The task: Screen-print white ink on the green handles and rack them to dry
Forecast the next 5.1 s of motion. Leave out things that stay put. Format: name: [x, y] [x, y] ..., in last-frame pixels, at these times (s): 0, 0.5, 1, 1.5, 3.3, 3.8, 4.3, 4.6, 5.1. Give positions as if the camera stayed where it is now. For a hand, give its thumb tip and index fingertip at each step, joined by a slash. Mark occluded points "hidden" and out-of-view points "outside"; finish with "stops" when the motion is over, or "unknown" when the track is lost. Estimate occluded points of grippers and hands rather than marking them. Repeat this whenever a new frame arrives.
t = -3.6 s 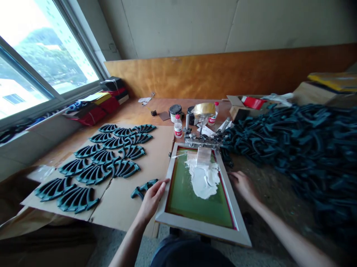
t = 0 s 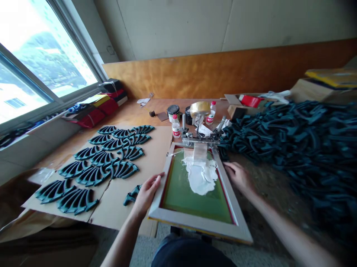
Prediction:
screen-printing frame with green mesh: [197, 188] [194, 187] [194, 187] [209, 151] [207, 132] [207, 132] [207, 132] [207, 132] [208, 163]
ink-covered squeegee: [200, 152] [200, 192] [202, 183] [202, 137] stops
bunch of green handles: [132, 195] [132, 195] [132, 195] [132, 195] [139, 196] [127, 191] [115, 191] stops
green plastic handle: hidden hidden hidden hidden [208, 183] [201, 184] [203, 184] [199, 182] [202, 183]
left hand: [160, 176]/[163, 173] [166, 186]/[165, 180] [166, 186]/[164, 180] [150, 141]/[162, 145] [155, 194]/[144, 192] [134, 206]/[130, 194] [118, 204]/[116, 192] [122, 189]/[118, 178] [149, 145]/[164, 151]
right hand: [223, 164]/[218, 158] [207, 187]/[205, 192] [202, 185]/[198, 183] [219, 161]/[222, 163] [209, 185]/[206, 181] [206, 190]/[201, 186] [208, 189]/[203, 183] [197, 191]/[191, 182] [228, 165]/[225, 163]

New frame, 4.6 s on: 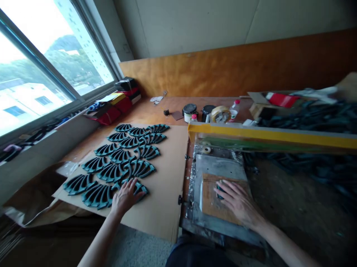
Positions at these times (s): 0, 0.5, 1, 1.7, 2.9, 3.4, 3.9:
screen-printing frame with green mesh: [265, 141] [238, 171] [217, 195] [222, 198] [293, 139] [293, 139] [240, 203]
ink-covered squeegee: [247, 145] [247, 145] [233, 181] [229, 172] [217, 129] stops
green plastic handle: [224, 191] [229, 192] hidden hidden [180, 177] [181, 184] [181, 184]
left hand: [142, 190]/[137, 178] [181, 150]/[193, 156] [192, 190]/[185, 179] [193, 190]/[186, 178] [183, 179]/[180, 187] [185, 152]/[185, 156] [189, 177]/[191, 177]
right hand: [223, 200]/[216, 190] [262, 175]/[257, 171] [231, 185]/[229, 186] [228, 177]/[221, 165] outside/[354, 188] [261, 189]/[252, 183] [256, 188]/[247, 186]

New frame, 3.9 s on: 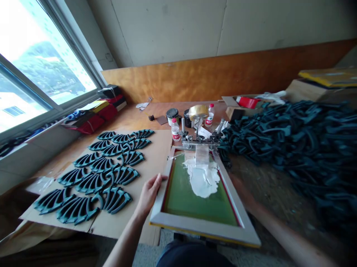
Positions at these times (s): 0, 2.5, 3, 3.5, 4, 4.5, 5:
screen-printing frame with green mesh: [200, 191] [186, 138] [206, 135] [199, 193] [197, 190] [197, 190] [210, 155]
ink-covered squeegee: [202, 154] [202, 154] [202, 154] [202, 154] [203, 197] [204, 187] [200, 140]
left hand: [162, 176]/[167, 176] [155, 188]/[154, 193] [157, 143]/[163, 147] [163, 184]/[166, 180] [168, 192]/[167, 184] [168, 191]/[165, 183] [152, 147]/[163, 149]
right hand: [225, 179]/[218, 179] [313, 180]/[306, 181] [216, 191]/[205, 186] [225, 181]/[220, 173] [210, 194]/[206, 197] [206, 191]/[201, 189] unknown

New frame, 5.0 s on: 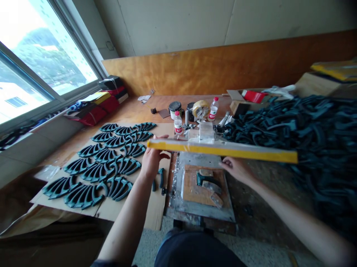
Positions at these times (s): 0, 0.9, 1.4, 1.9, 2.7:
screen-printing frame with green mesh: [213, 149] [180, 129] [180, 129] [202, 180] [197, 182]
ink-covered squeegee: [206, 131] [206, 131] [206, 131] [206, 131] [201, 179]
green plastic handle: [206, 179] [148, 185] [149, 188] stops
left hand: [157, 137]/[167, 140] [151, 181]/[150, 192] [158, 157]/[160, 162] [164, 165]/[169, 165] [171, 181]/[169, 174]

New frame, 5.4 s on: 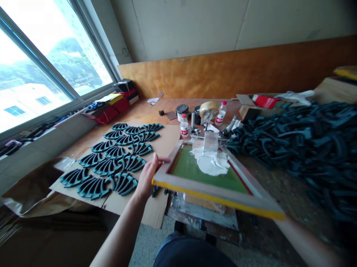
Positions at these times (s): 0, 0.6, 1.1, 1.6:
screen-printing frame with green mesh: [211, 173] [200, 186] [201, 187] [218, 152]
ink-covered squeegee: [211, 142] [205, 187] [210, 179] [211, 133]
left hand: [159, 156]/[170, 159] [172, 186]/[170, 178] [172, 185]/[168, 178] [158, 135]/[170, 141]

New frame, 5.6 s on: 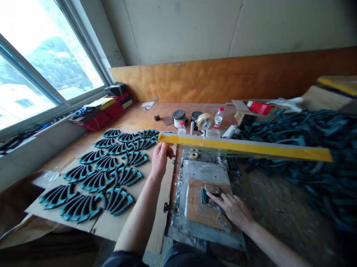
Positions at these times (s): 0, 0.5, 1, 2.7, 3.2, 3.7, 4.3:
screen-printing frame with green mesh: [231, 149] [207, 206] [204, 201] [234, 149] [234, 149] [215, 204] [203, 203]
ink-covered squeegee: [213, 133] [213, 133] [220, 214] [213, 134] [213, 134] [213, 134] [216, 212]
green plastic handle: [209, 196] hidden hidden hidden [161, 193] stops
green plastic handle: hidden hidden hidden [254, 167] [222, 186] hidden hidden
left hand: [167, 141]/[171, 151] [175, 193]/[171, 182] [177, 193]/[172, 185] unknown
right hand: [227, 201]/[208, 193] [223, 174]/[224, 161] [224, 207]/[219, 211] [252, 162]/[249, 167] [230, 190]/[222, 184] [236, 181]/[229, 175] [224, 209]/[219, 214]

